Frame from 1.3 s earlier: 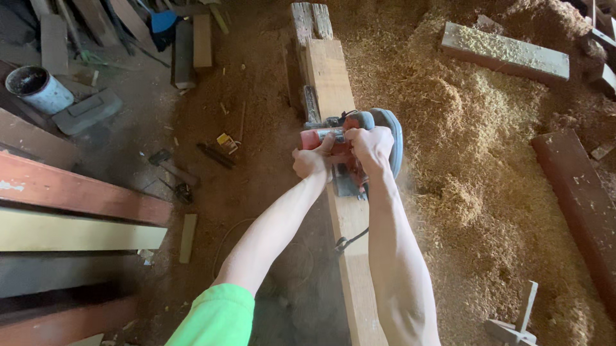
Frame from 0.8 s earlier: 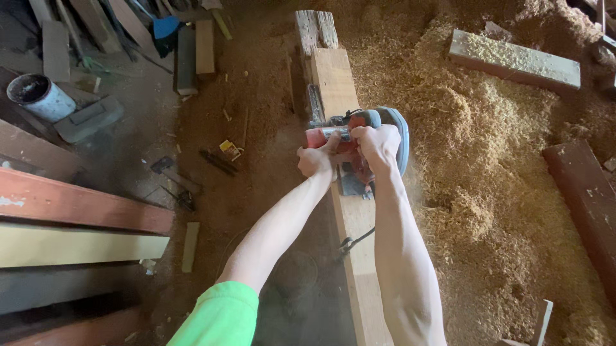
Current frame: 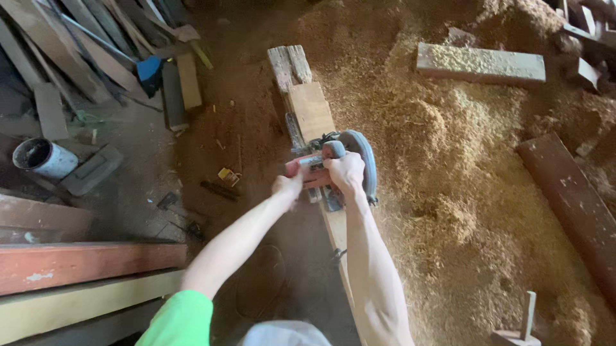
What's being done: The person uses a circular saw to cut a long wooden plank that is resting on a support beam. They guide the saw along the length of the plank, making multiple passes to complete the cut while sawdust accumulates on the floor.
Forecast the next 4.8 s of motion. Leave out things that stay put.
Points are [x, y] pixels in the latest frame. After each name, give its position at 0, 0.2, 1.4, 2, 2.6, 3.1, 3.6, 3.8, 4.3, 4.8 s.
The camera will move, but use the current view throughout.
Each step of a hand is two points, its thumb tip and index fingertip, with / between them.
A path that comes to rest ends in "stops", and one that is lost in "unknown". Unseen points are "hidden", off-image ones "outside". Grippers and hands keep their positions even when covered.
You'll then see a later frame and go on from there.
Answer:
red and grey circular saw: [335, 166] [335, 169] [340, 188] [331, 208] [315, 222] [318, 206] [312, 198] [307, 194] [299, 190] [289, 168]
left hand: [306, 164]/[287, 178] [290, 142]/[266, 149] [329, 133]/[302, 110] [260, 207]/[264, 214] [290, 244]/[292, 246] [295, 239]/[299, 241] [275, 246]/[274, 239] [275, 241]/[275, 233] [273, 220]/[272, 211] [267, 202]/[266, 193]
right hand: [327, 162]/[333, 158] [327, 162]/[333, 160] [328, 204]/[333, 199] [320, 220]/[326, 216] [315, 224]/[320, 219] [312, 224]/[315, 211] [306, 210]/[313, 206] [301, 204]/[308, 199] [295, 195]/[301, 190] [285, 172]/[289, 170]

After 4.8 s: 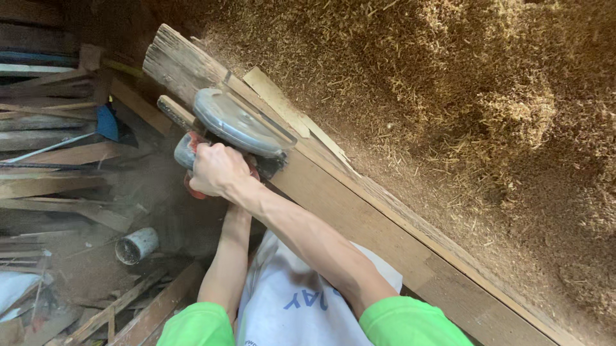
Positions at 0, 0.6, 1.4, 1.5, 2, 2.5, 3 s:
red and grey circular saw: [226, 137] [203, 117] [184, 99] [182, 98] [228, 99] [446, 290] outside
left hand: [253, 167]/[246, 159] [237, 152]/[230, 143] [198, 136]/[206, 140] [195, 130]/[205, 132] [231, 114]/[246, 121] [366, 143]/[352, 125] [502, 179]/[479, 158]
right hand: [200, 180]/[207, 167] [174, 163]/[179, 150] [154, 135]/[151, 119] [157, 131]/[149, 109] [209, 139]/[205, 107] [397, 301]/[431, 281] outside

